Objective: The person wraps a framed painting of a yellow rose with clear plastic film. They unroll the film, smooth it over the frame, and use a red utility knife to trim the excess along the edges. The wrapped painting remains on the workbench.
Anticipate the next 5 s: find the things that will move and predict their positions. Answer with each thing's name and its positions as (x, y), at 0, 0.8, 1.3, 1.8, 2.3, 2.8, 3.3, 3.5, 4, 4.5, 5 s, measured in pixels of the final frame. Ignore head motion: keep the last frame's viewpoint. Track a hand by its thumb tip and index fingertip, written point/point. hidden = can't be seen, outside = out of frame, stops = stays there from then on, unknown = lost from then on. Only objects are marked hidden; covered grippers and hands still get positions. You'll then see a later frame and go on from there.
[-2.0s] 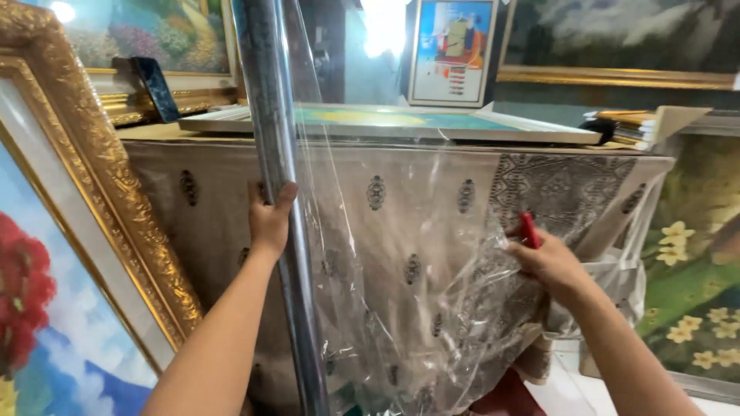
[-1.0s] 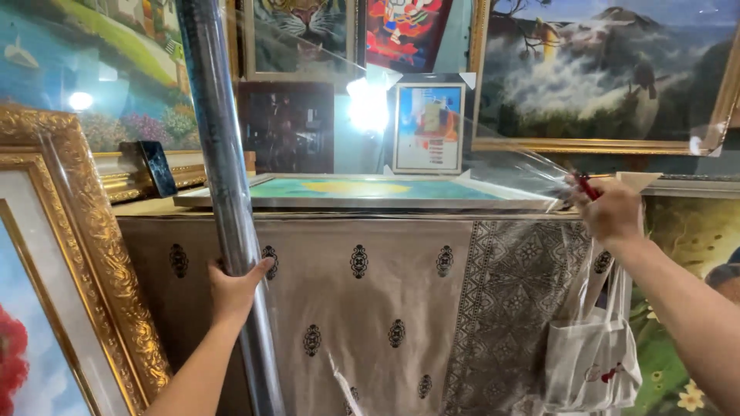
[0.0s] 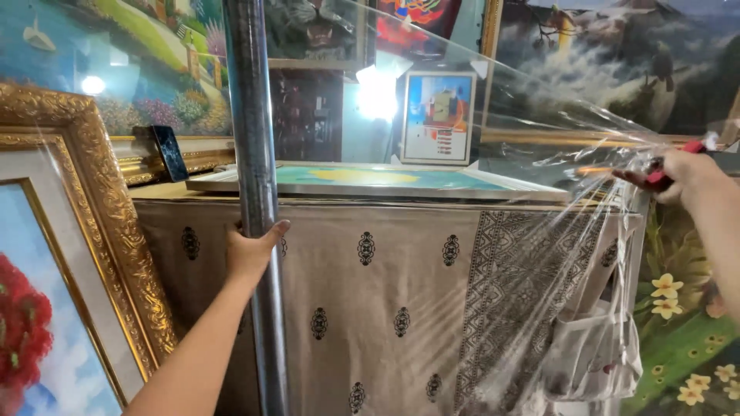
roll of clear plastic film: (257, 191) (249, 187) (237, 188) (215, 193) (210, 193) (222, 183) (233, 178) (227, 180) (232, 179) (221, 182) (202, 187)
red utility knife: (682, 156) (682, 166) (701, 171) (703, 174) (709, 176) (715, 169) (675, 193) (642, 188) (589, 197) (538, 208) (621, 177)
left hand: (286, 224)/(252, 224) (268, 200)/(246, 223) (221, 195)/(244, 215) (197, 196)/(222, 220) (209, 197)/(214, 211) (242, 182)/(206, 200) (235, 193)/(232, 231) (231, 196)/(236, 221) (236, 193)/(240, 221) (226, 194)/(220, 228) (217, 194)/(193, 213)
right hand: (655, 152)/(658, 157) (660, 177)/(671, 166) (691, 169)/(691, 159) (708, 168)/(706, 150) (717, 173)/(703, 166) (710, 159)/(712, 157) (663, 180)/(655, 189) (618, 196)/(617, 195) (568, 200)/(573, 193) (530, 224)/(534, 196) (604, 177)/(608, 171)

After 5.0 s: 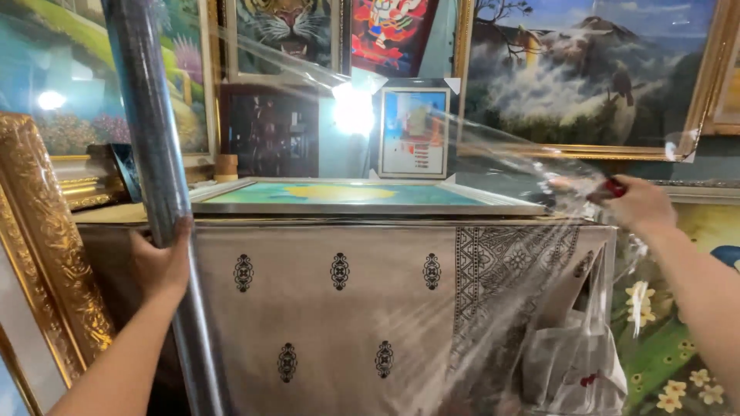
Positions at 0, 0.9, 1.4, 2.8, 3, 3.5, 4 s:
roll of clear plastic film: (169, 208) (196, 202) (246, 137) (292, 42) (285, 57) (294, 120) (298, 149)
red utility knife: (612, 190) (686, 199) (734, 106) outside outside (312, 44) (342, 117)
left hand: (186, 217)/(159, 237) (213, 231)/(211, 250) (268, 154)/(258, 186) outside/(269, 53) (263, 24)/(276, 70) (283, 101)/(300, 135) (283, 130)/(298, 162)
right hand: (595, 190)/(598, 183) (660, 207)/(680, 206) (703, 119)/(718, 118) outside outside (306, 43)/(310, 38) (335, 115)/(331, 120)

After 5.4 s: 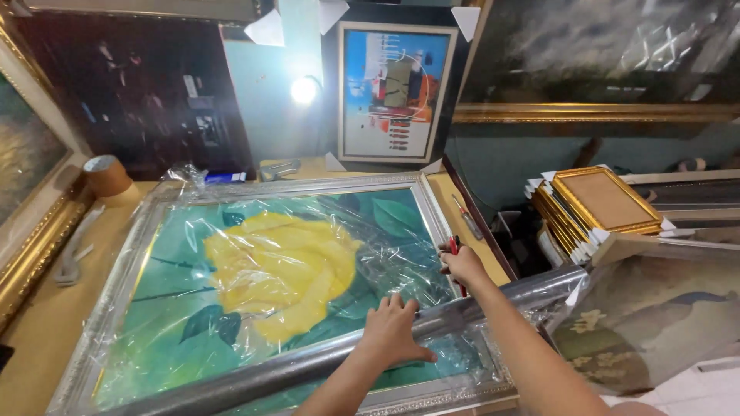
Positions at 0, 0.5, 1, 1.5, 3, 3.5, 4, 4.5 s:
roll of clear plastic film: (353, 349) (370, 352) (374, 350) (377, 368) (434, 350) (446, 343) (446, 343) hidden
red utility knife: (456, 248) (465, 198) (427, 250) (499, 151) (550, 207) (513, 209) (482, 213) (451, 202)
left hand: (433, 360)/(410, 319) (426, 357)/(426, 321) (425, 356)/(426, 319) (435, 376)/(432, 334) (441, 376)/(438, 327) (394, 250)/(412, 234) (381, 171)/(379, 170) (377, 149)/(372, 149)
right hand: (444, 254)/(437, 249) (452, 203)/(460, 216) (418, 266)/(428, 263) (486, 159)/(491, 163) (540, 210)/(558, 206) (498, 219)/(506, 208) (465, 232)/(474, 216) (437, 216)/(446, 207)

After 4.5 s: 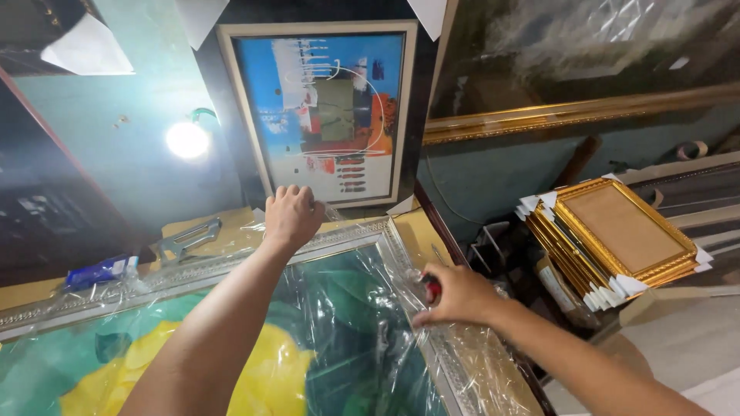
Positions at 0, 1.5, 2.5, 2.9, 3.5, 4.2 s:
red utility knife: (430, 288) (306, 344) outside outside outside (214, 405)
left hand: (314, 205)/(307, 204) outside outside outside outside outside
right hand: (411, 317)/(424, 294) (299, 366)/(297, 353) outside/(11, 304) outside outside outside/(197, 408)

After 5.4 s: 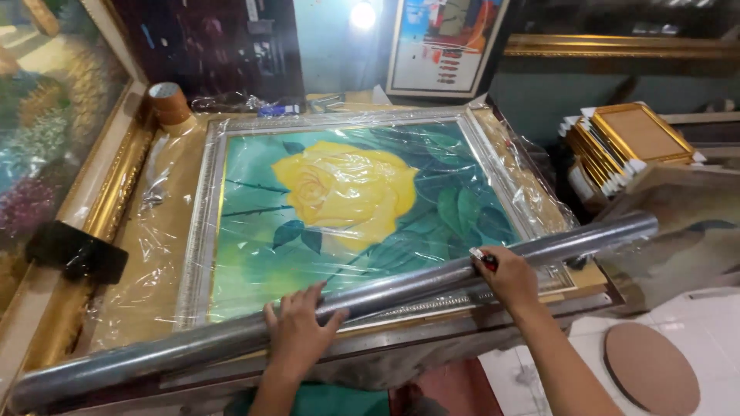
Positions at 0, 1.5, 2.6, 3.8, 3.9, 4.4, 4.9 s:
roll of clear plastic film: (353, 304) (441, 314) (433, 341) (404, 345) (390, 348) (387, 341) (381, 335)
red utility knife: (487, 261) (560, 287) (578, 231) (441, 323) stops
left hand: (343, 311)/(320, 282) (410, 329)/(426, 297) (419, 344)/(438, 325) (392, 365)/(356, 337) (319, 362)/(289, 346) (131, 371)/(105, 370) (81, 319)/(89, 316)
right hand: (474, 259)/(479, 254) (555, 296)/(549, 273) (574, 239)/(573, 244) (445, 354)/(428, 319) (443, 356)/(425, 315) stops

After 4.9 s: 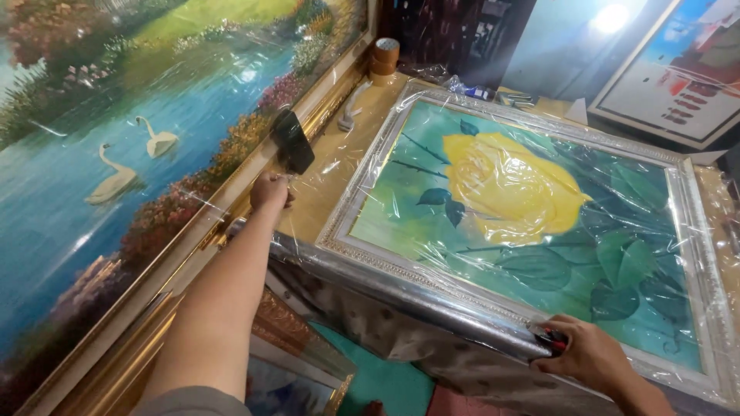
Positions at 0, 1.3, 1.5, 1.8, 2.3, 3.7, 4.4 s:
roll of clear plastic film: (480, 320) (466, 312) (472, 313) (480, 319) (475, 317) (488, 318) (504, 306)
red utility knife: (555, 341) (558, 323) (557, 322) (555, 296) (508, 251) (636, 312) (690, 303)
left hand: (281, 179)/(285, 181) (331, 142)/(305, 133) (376, 249)/(349, 264) (424, 278)/(412, 300) (423, 276)/(400, 304) (421, 279)/(428, 293) (425, 264)/(412, 281)
right hand: (533, 369)/(534, 329) (541, 346)/(542, 321) (542, 348)/(543, 317) (532, 307)/(535, 303) (504, 253)/(503, 248) (638, 322)/(630, 323) (675, 313)/(669, 309)

